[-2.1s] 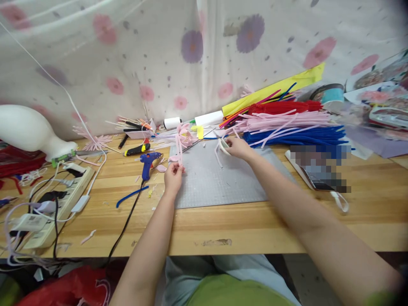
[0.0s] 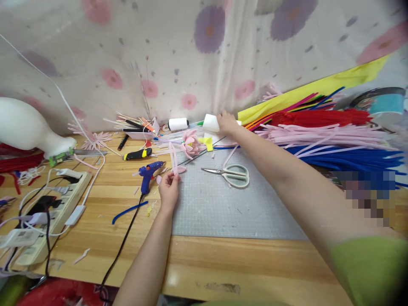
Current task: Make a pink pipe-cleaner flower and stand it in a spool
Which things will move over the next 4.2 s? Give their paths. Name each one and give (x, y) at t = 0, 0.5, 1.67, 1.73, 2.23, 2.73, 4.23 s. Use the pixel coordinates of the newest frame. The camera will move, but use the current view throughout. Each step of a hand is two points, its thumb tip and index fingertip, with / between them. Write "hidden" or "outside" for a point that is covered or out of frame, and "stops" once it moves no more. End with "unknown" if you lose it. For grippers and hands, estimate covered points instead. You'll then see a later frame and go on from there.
white paper roll: (213, 124) hidden (220, 111) (220, 111) (223, 114) (223, 116) (224, 122)
pink pipe cleaner: (173, 160) (177, 158) (177, 157) (177, 157) (177, 157) (180, 157) (214, 186)
left hand: (178, 174)/(177, 174) (181, 172)/(180, 172) (181, 172)/(179, 172) (180, 172)/(179, 171) (180, 172)/(179, 171) (183, 173)/(182, 172) (209, 204)/(205, 200)

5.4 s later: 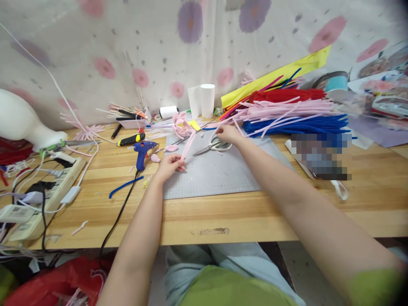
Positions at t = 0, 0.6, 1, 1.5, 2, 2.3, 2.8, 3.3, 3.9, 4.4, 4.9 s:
white-handled scissors: (215, 146) (215, 146) (214, 147) (225, 140) (221, 151) (225, 152) (221, 149) (225, 143) (245, 133) (246, 131) (247, 127)
pink pipe-cleaner flower: (182, 127) (182, 127) (182, 127) (182, 127) (182, 127) (182, 127) (182, 127) (182, 127) (182, 127) (182, 127) (172, 109)
pink pipe cleaner: (188, 147) (190, 148) (190, 155) (186, 145) (192, 149) (190, 147) (197, 152) (202, 147) (203, 153) (202, 161) (202, 161)
pink pipe cleaner: (212, 136) (208, 138) (205, 140) stops
left hand: (187, 161)/(185, 160) (188, 162)/(186, 161) (188, 165)/(186, 166) (185, 157)/(183, 154) (187, 160)/(186, 157) (185, 159)/(186, 157) (189, 162)/(192, 160) (193, 160)/(197, 158) (190, 162)/(192, 161) (181, 130)/(167, 126) unknown

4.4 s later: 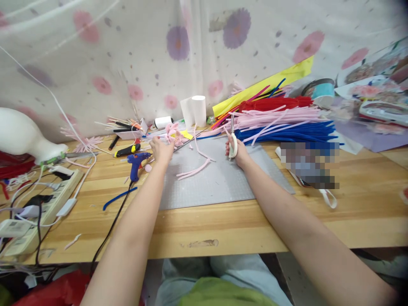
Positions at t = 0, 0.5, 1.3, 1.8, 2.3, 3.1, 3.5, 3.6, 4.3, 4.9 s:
white-handled scissors: (232, 143) (231, 139) (230, 134) (226, 132) (226, 132) (201, 128) stops
pink pipe-cleaner flower: (173, 134) (163, 118) (147, 90) (144, 92) (158, 87) (186, 77) (178, 63) (178, 61) (172, 41) (158, 55)
white thread spool: (163, 122) (163, 122) (163, 122) (163, 122) (163, 122) (163, 122) (167, 121) (166, 117) (178, 122) (178, 121)
right hand: (228, 135)/(227, 143) (226, 134)/(226, 143) (226, 136)/(226, 143) (225, 136)/(225, 143) (225, 136)/(225, 143) (181, 117)/(181, 112) (181, 109)/(179, 103) (180, 107)/(179, 101) (170, 90)/(171, 84) (172, 97)/(170, 91)

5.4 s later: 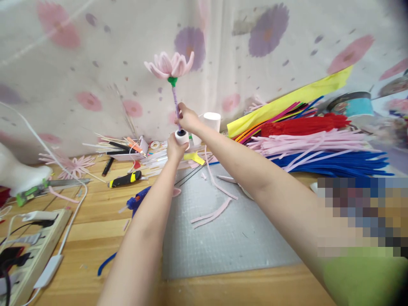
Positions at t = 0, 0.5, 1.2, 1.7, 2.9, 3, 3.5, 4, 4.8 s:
pink pipe-cleaner flower: (171, 69) (172, 104) stops
pink pipe cleaner: (213, 182) (213, 182) (213, 182) (215, 181) (228, 177) (227, 174) (227, 170) (227, 166) (230, 166)
thin dark wire stems: (188, 176) (188, 176) (188, 176) (188, 176) (185, 176) (187, 177) (185, 173) (182, 176) (180, 187)
left hand: (187, 144)/(179, 135) (186, 139)/(177, 131) (188, 140)/(172, 133) (191, 169)/(188, 160) (200, 181)/(194, 173) (194, 183)/(193, 176) (190, 187)/(185, 173) (204, 178)/(205, 176) (160, 211)/(164, 200)
right hand: (178, 121)/(175, 112) (179, 122)/(178, 117) (183, 122)/(180, 115) (215, 171)/(213, 168) (244, 183)/(244, 184) (246, 182)/(245, 184) (247, 181)/(247, 184) (250, 179)/(251, 184) (248, 178)/(250, 182)

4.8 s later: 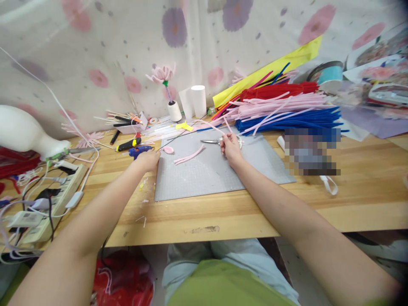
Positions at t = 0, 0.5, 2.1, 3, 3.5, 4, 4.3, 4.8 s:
pink pipe cleaner: (209, 125) (208, 125) (196, 148) (204, 151) stops
pink pipe-cleaner petal: (168, 150) (170, 150) (177, 138) stops
left hand: (154, 163)/(159, 158) (170, 149)/(169, 146) (192, 155)/(194, 158) (199, 166)/(200, 170) (203, 169)/(201, 169) (201, 168)/(200, 169) (200, 170)/(199, 170) (197, 169)/(195, 170)
right hand: (223, 134)/(225, 137) (223, 134)/(225, 138) (189, 150)/(193, 153) (206, 138)/(206, 141) (205, 135)/(207, 139) (203, 134)/(208, 138) (203, 136)/(205, 136) (205, 134)/(207, 134)

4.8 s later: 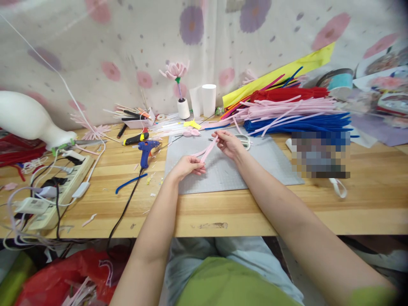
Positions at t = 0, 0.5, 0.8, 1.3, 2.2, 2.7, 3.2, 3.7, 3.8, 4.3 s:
white-handled scissors: (238, 141) (231, 141) (230, 137) (200, 150) (197, 149) (200, 142) (207, 139) (209, 142) (209, 142) (224, 132)
pink pipe cleaner: (208, 150) (190, 146) (181, 145) (179, 143) (180, 144) (189, 145) (193, 146) stops
left hand: (205, 165)/(203, 166) (184, 161)/(184, 157) (183, 158)/(179, 158) (180, 154)/(177, 155) (182, 154)/(178, 155) (189, 163)/(189, 161) (189, 164)/(189, 164) (189, 166)/(188, 165) (188, 166)/(188, 165) (184, 163)/(185, 161)
right hand: (216, 130)/(217, 131) (238, 147)/(233, 143) (229, 145)/(229, 140) (198, 140)/(195, 158) (202, 135)/(190, 157) (210, 131)/(193, 145) (215, 127)/(198, 144) (213, 131)/(203, 144) (210, 134)/(204, 144) (220, 126)/(218, 135)

